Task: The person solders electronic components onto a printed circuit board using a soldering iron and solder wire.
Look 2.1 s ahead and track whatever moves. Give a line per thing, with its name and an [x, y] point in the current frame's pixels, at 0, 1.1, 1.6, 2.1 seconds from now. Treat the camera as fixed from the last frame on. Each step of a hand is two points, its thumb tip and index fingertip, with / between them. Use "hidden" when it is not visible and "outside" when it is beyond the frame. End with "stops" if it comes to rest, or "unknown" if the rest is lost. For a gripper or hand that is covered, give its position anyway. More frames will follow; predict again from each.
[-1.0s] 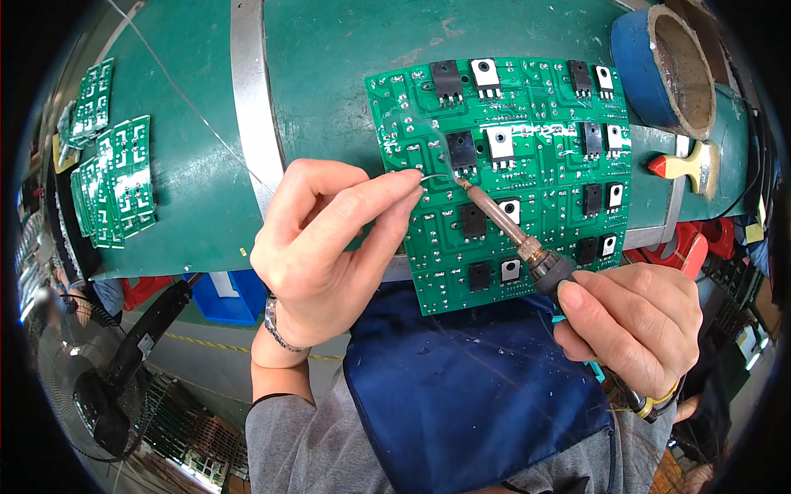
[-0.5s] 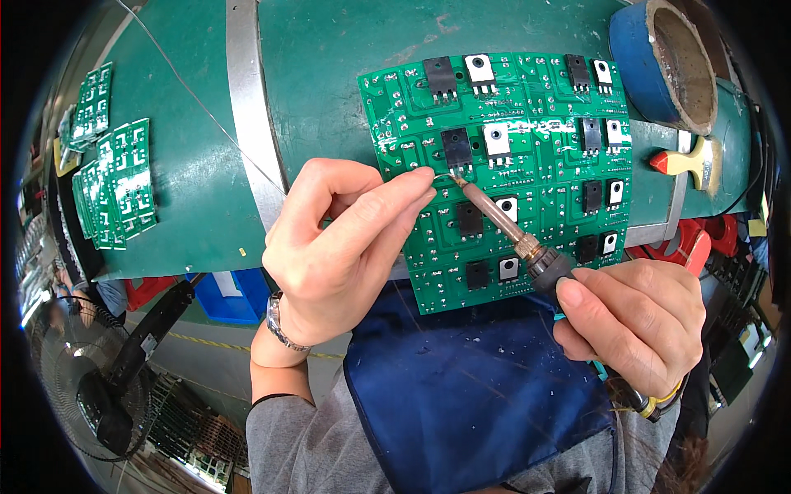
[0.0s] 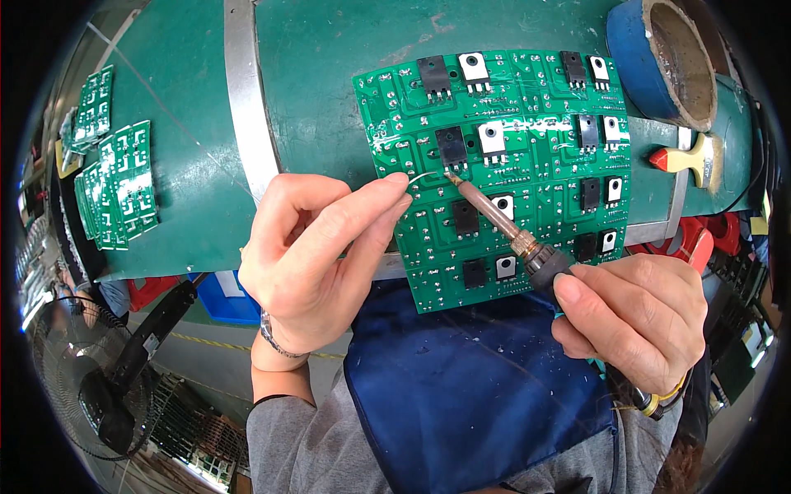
soldering iron with black grip: [539, 258] [555, 253] [557, 253] [563, 259]
thin silver solder wire: [247, 188] [245, 166] [244, 167] [230, 169]
left hand: [382, 208]/[393, 180] [404, 207]/[423, 177] [410, 209]/[434, 179] [385, 199]/[403, 172]
right hand: [541, 336]/[566, 281] [562, 327]/[587, 277] [564, 323]/[587, 277] [569, 333]/[594, 279]

